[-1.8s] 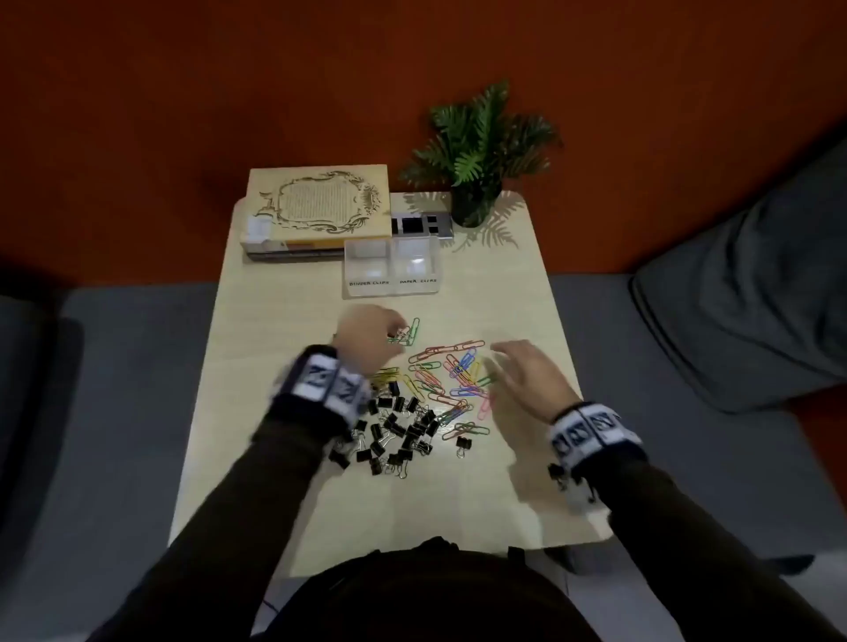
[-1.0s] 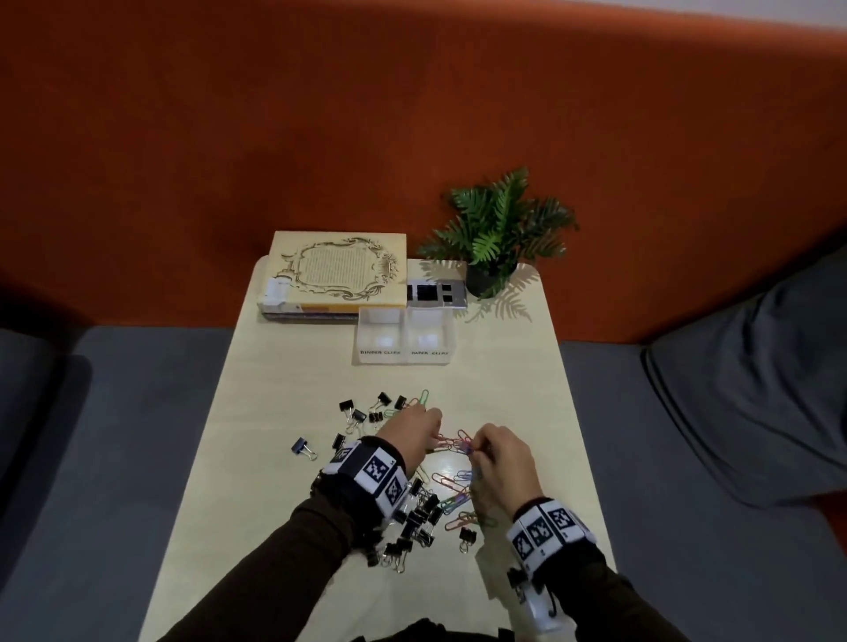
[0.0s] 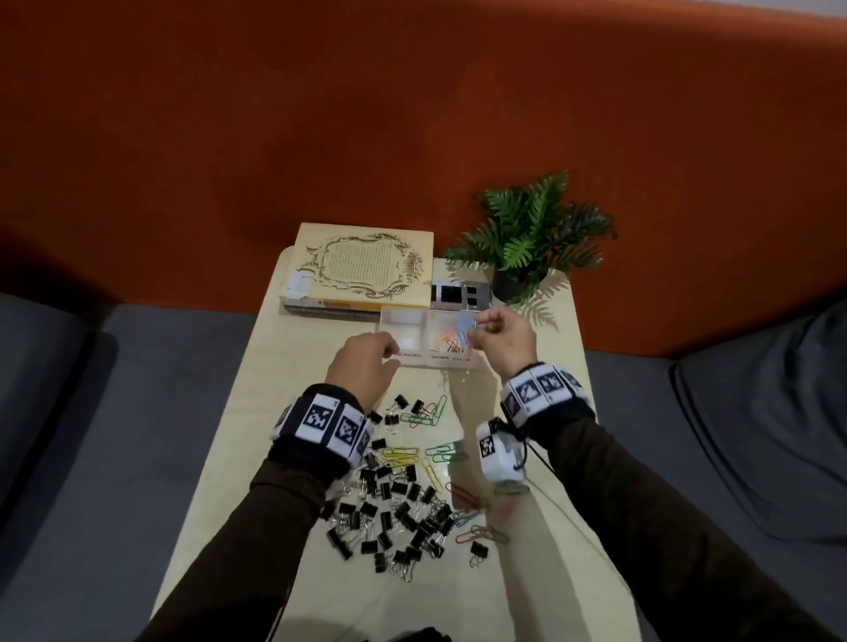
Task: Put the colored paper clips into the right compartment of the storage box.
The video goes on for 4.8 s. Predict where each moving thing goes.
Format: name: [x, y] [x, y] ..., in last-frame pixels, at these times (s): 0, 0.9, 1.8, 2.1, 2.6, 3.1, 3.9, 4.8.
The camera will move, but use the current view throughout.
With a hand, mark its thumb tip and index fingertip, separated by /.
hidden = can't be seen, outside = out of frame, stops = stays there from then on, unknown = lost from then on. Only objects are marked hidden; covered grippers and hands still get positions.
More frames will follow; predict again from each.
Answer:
bunch of blue and pink paper clips: [466, 332] [450, 341] stops
bunch of green and yellow paper clips: hidden hidden [456, 420] [456, 420] [456, 420] [454, 439] [450, 469] [447, 439]
bunch of mixed color paper clips: hidden hidden hidden hidden hidden [472, 523] [457, 526] [466, 494]
left hand: [396, 357]/[395, 348] [368, 427]/[411, 377] [377, 522]/[413, 461] [403, 536]/[451, 484] [412, 552]/[459, 506] [455, 425]/[486, 393] [427, 462]/[446, 427] [434, 433]/[441, 433]
right hand: [469, 338]/[475, 326] [441, 450]/[431, 401] [443, 470]/[436, 431] [452, 509]/[432, 467] [480, 543]/[458, 494] [505, 449]/[499, 411] [457, 564]/[439, 529] [478, 504]/[466, 498]

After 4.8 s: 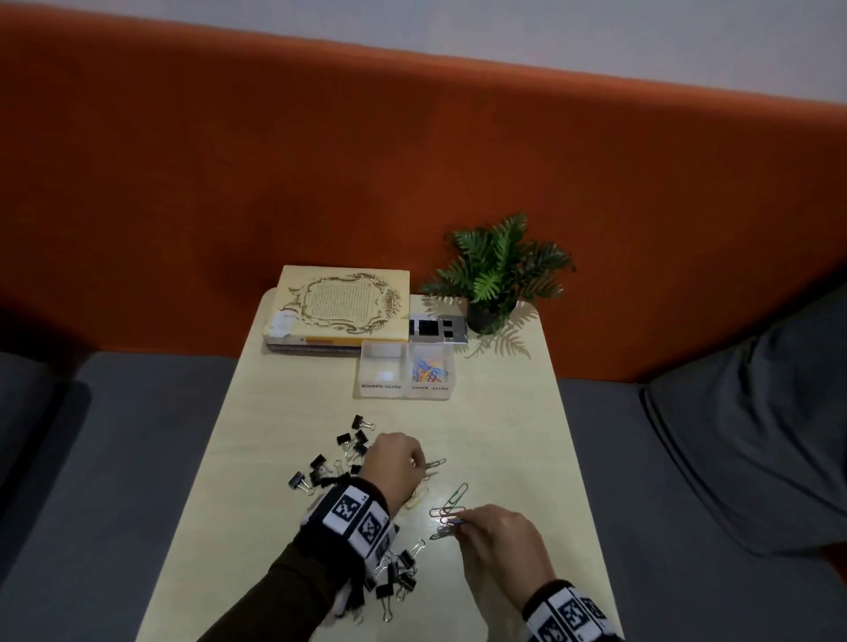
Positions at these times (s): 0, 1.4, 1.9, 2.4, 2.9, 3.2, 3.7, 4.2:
bunch of green and yellow paper clips: [429, 466] [428, 369] [428, 369] [428, 369] [428, 369] [428, 369] [428, 369] hidden
left hand: [416, 462]/[423, 462] [354, 470]/[379, 441] [375, 499]/[394, 462] [354, 553]/[352, 531] [385, 493]/[395, 472] [448, 514]/[441, 453] [424, 492]/[419, 481] [425, 353]/[419, 352]
right hand: [462, 529]/[451, 525] [418, 412]/[404, 400] [460, 441]/[451, 407] [426, 526]/[408, 487] [508, 485]/[511, 452] [475, 577]/[487, 517] [473, 523]/[472, 528] [485, 520]/[478, 525]

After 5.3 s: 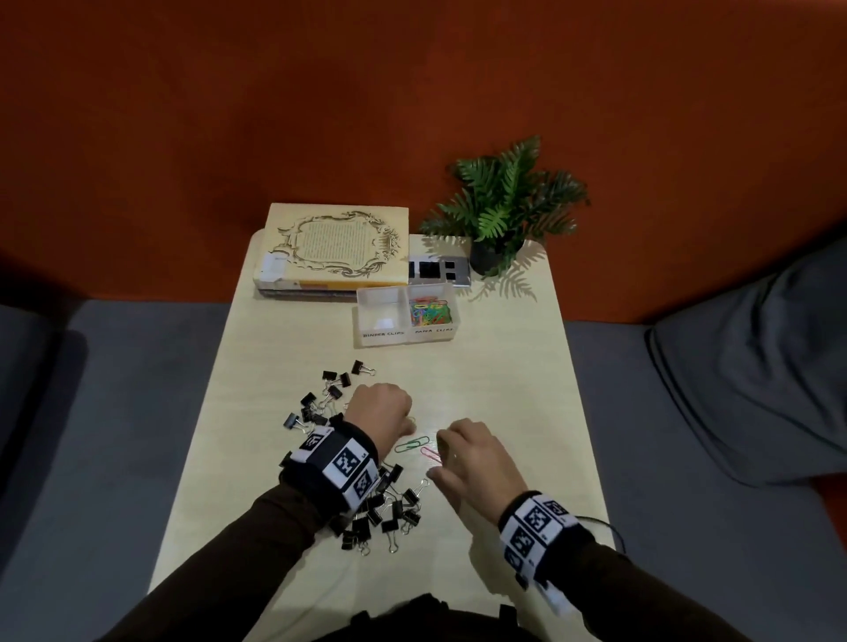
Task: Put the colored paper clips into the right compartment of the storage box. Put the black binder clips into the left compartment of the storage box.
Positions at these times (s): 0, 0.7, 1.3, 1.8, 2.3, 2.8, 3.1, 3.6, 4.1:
pink paper clip: [431, 454] [474, 486] [475, 478] [444, 298] hidden hidden hidden hidden hidden
bunch of black binder clips: hidden hidden hidden hidden [330, 461] [336, 461] [331, 464] [334, 411] hidden
left hand: [412, 421]/[396, 415] [389, 441]/[403, 446] [429, 308]/[426, 314] [357, 354]/[359, 341] [373, 507]/[313, 438] [341, 467]/[342, 451] [342, 466]/[343, 448] [349, 415]/[348, 393] [391, 303]/[384, 302]
right hand: [432, 472]/[443, 453] [480, 503]/[482, 505] [481, 519]/[484, 510] [442, 303]/[450, 311] [374, 473]/[319, 432] [368, 446]/[357, 440] [378, 371]/[374, 365] [383, 298]/[381, 296] [425, 417]/[413, 410]

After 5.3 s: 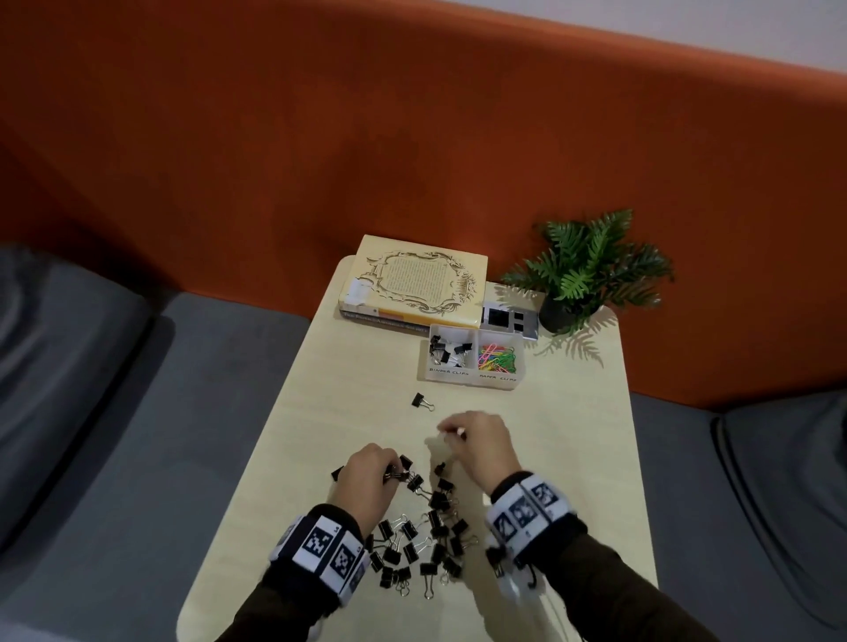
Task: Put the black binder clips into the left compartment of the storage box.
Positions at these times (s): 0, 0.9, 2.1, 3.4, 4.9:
bunch of black binder clips: [396, 474] [464, 346] hidden hidden hidden
bunch of black binder clips: hidden [439, 517] [433, 512] [460, 338] hidden
bunch of black binder clips: hidden hidden hidden [442, 518] [455, 507]
left hand: [394, 471]/[401, 466] [451, 339]/[457, 338] [411, 510]/[419, 490] [353, 443]/[353, 430] [449, 354]/[453, 352]
right hand: [449, 431]/[436, 426] [485, 430]/[472, 416] [457, 517]/[443, 496] [457, 345]/[454, 325] [460, 504]/[449, 505]

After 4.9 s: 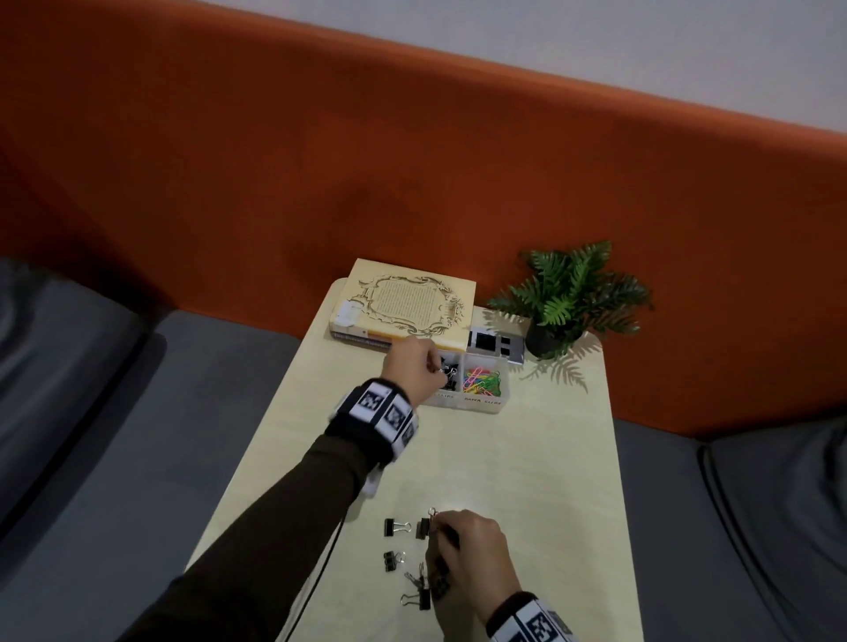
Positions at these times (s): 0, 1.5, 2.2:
bunch of black binder clips: [437, 531] [434, 558] [450, 549]
left hand: [435, 376]/[438, 374] [419, 571]/[416, 537] [430, 467]/[428, 463]
right hand: [442, 527]/[430, 528] [434, 569]/[423, 542] [451, 564]/[446, 559]

